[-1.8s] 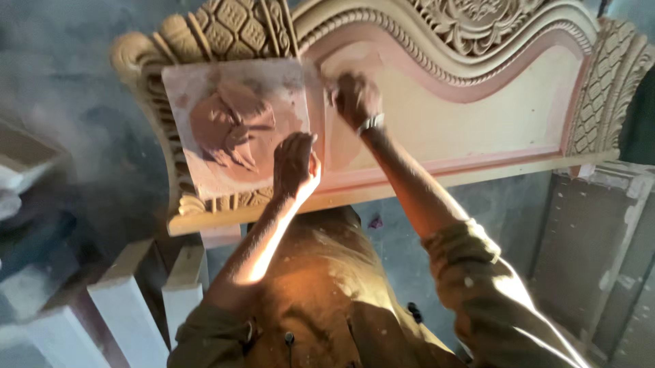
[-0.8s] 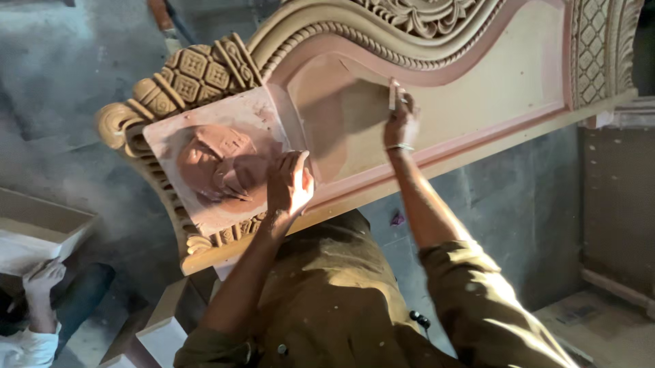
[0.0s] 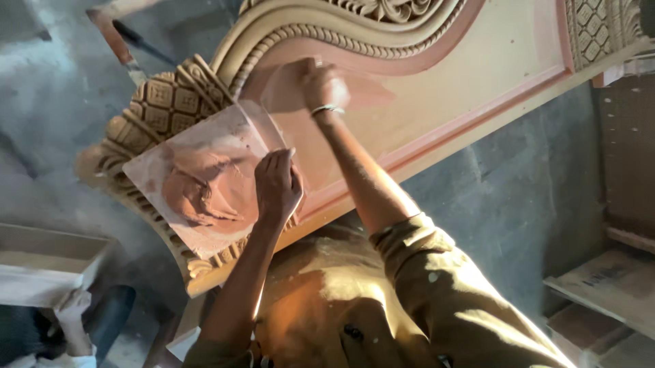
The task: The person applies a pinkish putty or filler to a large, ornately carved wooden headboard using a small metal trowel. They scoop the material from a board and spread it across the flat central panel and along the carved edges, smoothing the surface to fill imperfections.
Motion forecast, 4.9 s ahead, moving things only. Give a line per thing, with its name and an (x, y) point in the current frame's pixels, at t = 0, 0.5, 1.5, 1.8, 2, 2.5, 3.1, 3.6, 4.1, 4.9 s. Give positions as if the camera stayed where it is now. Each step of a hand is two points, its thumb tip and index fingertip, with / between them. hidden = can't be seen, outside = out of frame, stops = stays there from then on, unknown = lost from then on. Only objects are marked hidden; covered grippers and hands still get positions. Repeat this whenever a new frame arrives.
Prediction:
small metal putty scraper: (304, 74) (354, 120) (384, 125) (340, 158) (396, 119) (338, 165) (389, 142) (319, 191) (397, 147) (355, 169)
left hand: (291, 167)/(292, 150) (306, 179)/(308, 165) (297, 200)/(299, 185) (309, 201)/(309, 187) (306, 202)/(306, 188) (301, 199)/(301, 184) (323, 192)/(323, 179) (312, 188)/(312, 178) (353, 176)/(357, 165) (348, 154)/(351, 141)
right hand: (308, 67)/(314, 66) (358, 134)/(351, 118) (388, 134)/(374, 120) (352, 172)/(348, 160) (398, 121)/(404, 118) (341, 171)/(341, 164) (390, 149)/(389, 140) (333, 189)/(332, 182) (403, 166)/(397, 152) (367, 173)/(366, 167)

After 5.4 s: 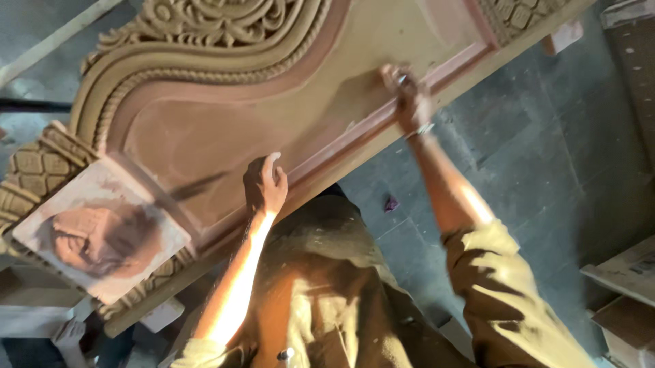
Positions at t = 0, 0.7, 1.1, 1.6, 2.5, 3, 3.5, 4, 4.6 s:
small metal putty scraper: (394, 78) (360, 94) (388, 89) (388, 101) (439, 43) (317, 140) (105, 202) (110, 244) (136, 239)
left hand: (277, 168)/(276, 155) (279, 158)/(277, 146) (307, 140)/(306, 125) (352, 113)/(352, 98) (326, 128)/(324, 114) (263, 182)/(255, 167) (173, 268)/(152, 268) (159, 278)/(136, 283) (161, 284)/(140, 288)
right hand: (402, 93)/(384, 71) (370, 94)/(373, 94) (399, 93)/(394, 81) (403, 105)/(394, 88) (446, 44)/(447, 46) (326, 138)/(324, 134) (122, 204)/(107, 207) (125, 244)/(107, 253) (155, 238)/(140, 245)

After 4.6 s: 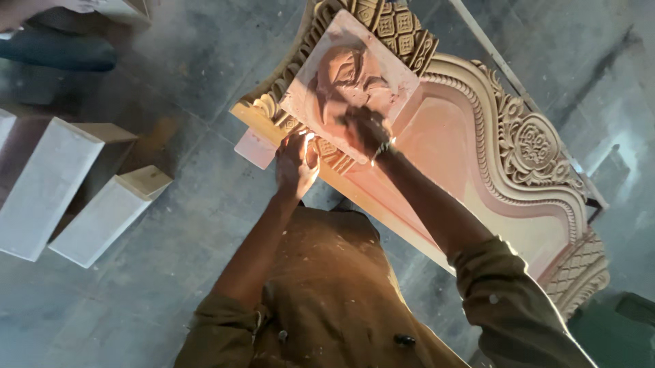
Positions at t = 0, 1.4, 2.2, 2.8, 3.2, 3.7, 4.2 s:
small metal putty scraper: (343, 114) (515, 241) (546, 240) (557, 241) (546, 241) (530, 241) (549, 241)
left hand: (314, 151)/(311, 134) (496, 233)/(507, 225) (490, 226)/(500, 217) (495, 235)/(504, 227) (492, 237)/(501, 228) (493, 238)/(502, 229) (497, 244)/(505, 236)
right hand: (348, 131)/(337, 118) (514, 252)/(519, 240) (553, 238)/(541, 242) (551, 244)/(558, 234) (542, 244)/(544, 241) (526, 246)/(528, 237) (541, 245)/(541, 241)

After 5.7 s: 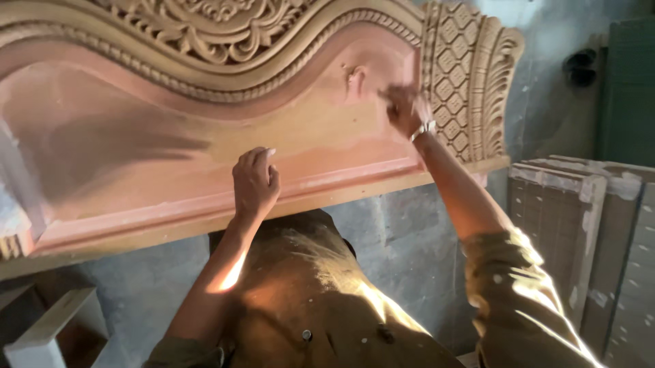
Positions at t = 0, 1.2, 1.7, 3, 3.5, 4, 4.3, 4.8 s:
small metal putty scraper: (388, 96) (321, 103) (356, 107) (298, 128) (231, 129) (244, 165) (297, 140) (320, 132)
left hand: (272, 165)/(271, 149) (196, 182)/(193, 166) (188, 187)/(185, 171) (122, 198)/(117, 180) (120, 200)/(120, 182) (154, 201)/(153, 186) (140, 205)/(135, 191) (166, 192)/(162, 174)
right hand: (394, 107)/(381, 94) (328, 117)/(315, 95) (352, 108)/(363, 103) (289, 129)/(296, 130) (236, 132)/(230, 123) (246, 174)/(251, 159) (295, 139)/(301, 147) (332, 143)/(314, 127)

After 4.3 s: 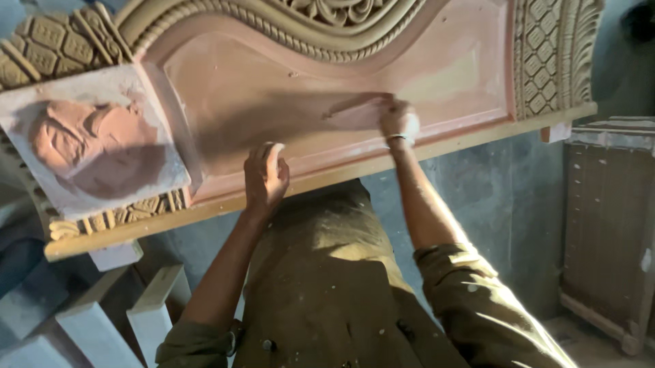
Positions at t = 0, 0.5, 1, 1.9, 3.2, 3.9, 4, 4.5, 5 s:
small metal putty scraper: (390, 103) (420, 90) (413, 106) (460, 71) (278, 123) (130, 133) (104, 134) (121, 137) (110, 241)
left hand: (281, 159)/(280, 145) (302, 146)/(302, 128) (357, 153)/(357, 139) (355, 152)/(354, 138) (260, 190)/(250, 178) (158, 242)/(143, 239) (160, 246)/(148, 241) (133, 268)/(121, 263) (91, 293)/(85, 282)
right hand: (389, 102)/(392, 111) (431, 100)/(414, 86) (432, 113)/(426, 100) (463, 87)/(460, 71) (283, 124)/(285, 126) (152, 146)/(136, 140) (119, 142)/(105, 135) (152, 157)/(129, 148) (127, 250)/(99, 241)

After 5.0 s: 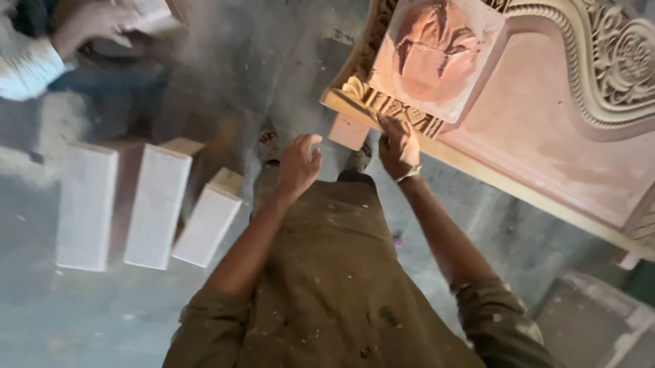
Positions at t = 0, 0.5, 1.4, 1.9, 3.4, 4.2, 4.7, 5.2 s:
small metal putty scraper: (385, 122) (343, 114) (409, 135) (421, 146) (425, 139) (392, 62) (421, 91) (482, 149)
left hand: (317, 149)/(318, 138) (289, 140)/(292, 129) (319, 154)/(325, 146) (315, 159)/(320, 150) (368, 162)/(372, 155) (363, 125)/(365, 119) (372, 127)/(374, 121) (405, 159)/(410, 150)
right hand: (386, 138)/(380, 116) (334, 134)/(335, 114) (404, 148)/(411, 127) (414, 156)/(420, 143) (420, 153)/(422, 136) (394, 73)/(394, 58) (409, 107)/(411, 95) (480, 165)/(483, 139)

